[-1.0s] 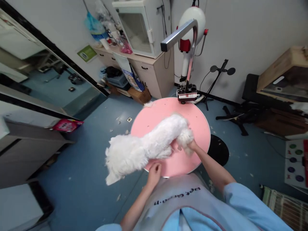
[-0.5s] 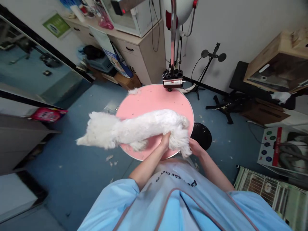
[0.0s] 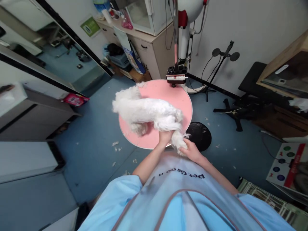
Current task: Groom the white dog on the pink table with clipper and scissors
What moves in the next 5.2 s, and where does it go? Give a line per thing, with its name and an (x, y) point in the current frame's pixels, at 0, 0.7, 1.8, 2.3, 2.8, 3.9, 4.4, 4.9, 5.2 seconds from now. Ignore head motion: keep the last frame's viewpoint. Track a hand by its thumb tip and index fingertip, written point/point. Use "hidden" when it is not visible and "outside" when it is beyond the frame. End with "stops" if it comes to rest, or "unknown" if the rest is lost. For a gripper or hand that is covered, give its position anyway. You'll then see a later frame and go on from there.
white dog: (147, 112) (153, 107) (150, 104) (155, 103) (154, 104) hidden hidden (131, 112) (141, 99)
grooming scissors: hidden hidden hidden hidden hidden hidden outside (128, 226) (155, 189)
left hand: (174, 129)/(168, 122) (168, 117)/(169, 119) (154, 127)/(153, 127) (176, 119)/(179, 123) (177, 120)/(177, 125) unknown
right hand: (179, 146)/(178, 141) (177, 146)/(177, 139) (176, 134)/(178, 135) (191, 156)/(189, 158) (180, 141)/(177, 140) (139, 204)/(139, 199) outside outside (147, 182)/(149, 181)

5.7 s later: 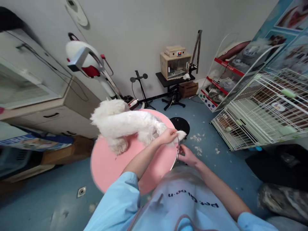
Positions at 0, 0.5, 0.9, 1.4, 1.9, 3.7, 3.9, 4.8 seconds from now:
white dog: (130, 123) (135, 124) (135, 123) (133, 123) (124, 123) (131, 134) (129, 134) (140, 121)
grooming scissors: (179, 148) (181, 143) (183, 143) (180, 145) (207, 167) (180, 150) (192, 125) (174, 139)
left hand: (177, 134)/(175, 138) (179, 134)/(174, 138) (181, 136)/(174, 138) (178, 136)/(171, 138) (145, 112)/(147, 111) (175, 129)/(174, 130) (170, 130)/(172, 122) (166, 108)/(164, 109)
right hand: (175, 157)/(176, 150) (179, 154)/(177, 150) (181, 155)/(179, 148) (183, 156)/(182, 156) (205, 176)/(205, 175) (177, 141)/(175, 137) (188, 124)/(189, 129) (171, 147)/(172, 145)

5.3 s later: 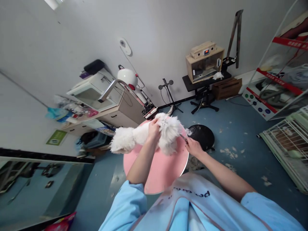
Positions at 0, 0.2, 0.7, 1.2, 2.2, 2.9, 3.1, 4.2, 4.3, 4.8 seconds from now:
white dog: (143, 135) (144, 135) (145, 135) (148, 135) (162, 139) (162, 142) (151, 141) (149, 141) (150, 141) (150, 138)
grooming scissors: (185, 139) (178, 140) (180, 136) (181, 128) (185, 136) (184, 133) (190, 145) (185, 131) (189, 135) (190, 134)
left hand: (165, 120)/(163, 119) (166, 117)/(165, 118) (171, 120)/(170, 121) (173, 124)/(173, 126) (159, 126)/(157, 128) (162, 131)/(160, 132) (167, 121)/(165, 122) (175, 115)/(171, 118) stops
right hand: (186, 144)/(184, 142) (178, 144)/(180, 137) (181, 141)/(181, 134) (189, 138)/(186, 134) (189, 146)/(184, 138) (190, 140)/(186, 138) (192, 149)/(190, 148) (187, 142)/(186, 137) (190, 140)/(188, 138) (191, 141)/(189, 138)

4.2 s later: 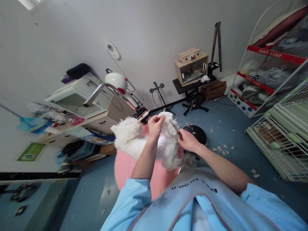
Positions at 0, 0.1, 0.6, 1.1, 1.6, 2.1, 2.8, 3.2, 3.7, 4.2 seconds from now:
white dog: (141, 144) (142, 144) (142, 142) (139, 144) (139, 145) (141, 144) (152, 145) (151, 145) (150, 137) (150, 131)
grooming scissors: (178, 132) (182, 135) (183, 135) (176, 143) (175, 134) (179, 134) (177, 141) (183, 144) (176, 141) hidden
left hand: (167, 116)/(162, 120) (166, 117)/(163, 120) (164, 117)/(161, 119) (162, 115)/(159, 118) (162, 117)/(158, 121) (161, 121)/(157, 125) (150, 132)/(148, 134) (149, 135)/(147, 138) (147, 142)/(146, 147) (153, 145)/(152, 151)
right hand: (180, 142)/(179, 138) (182, 141)/(180, 138) (184, 142)/(182, 139) (176, 149)/(175, 146) (178, 145)/(177, 142) (181, 143)/(179, 140) (180, 149)/(176, 145) (184, 150)/(181, 147) (182, 145)/(176, 143) unknown

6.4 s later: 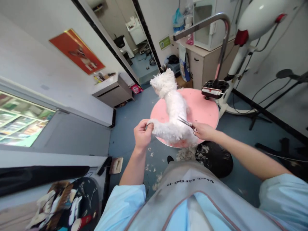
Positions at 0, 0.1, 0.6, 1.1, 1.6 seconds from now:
grooming scissors: (188, 124) (192, 134) (183, 138) (187, 139) (175, 147)
left hand: (153, 124)/(154, 126) (155, 119)/(156, 122) (170, 108)/(168, 111) (189, 101)/(185, 104) (213, 111)/(208, 110)
right hand: (194, 134)/(190, 131) (193, 142)/(191, 137) (181, 147)/(182, 141) (180, 143)/(182, 142) (168, 147)/(171, 146)

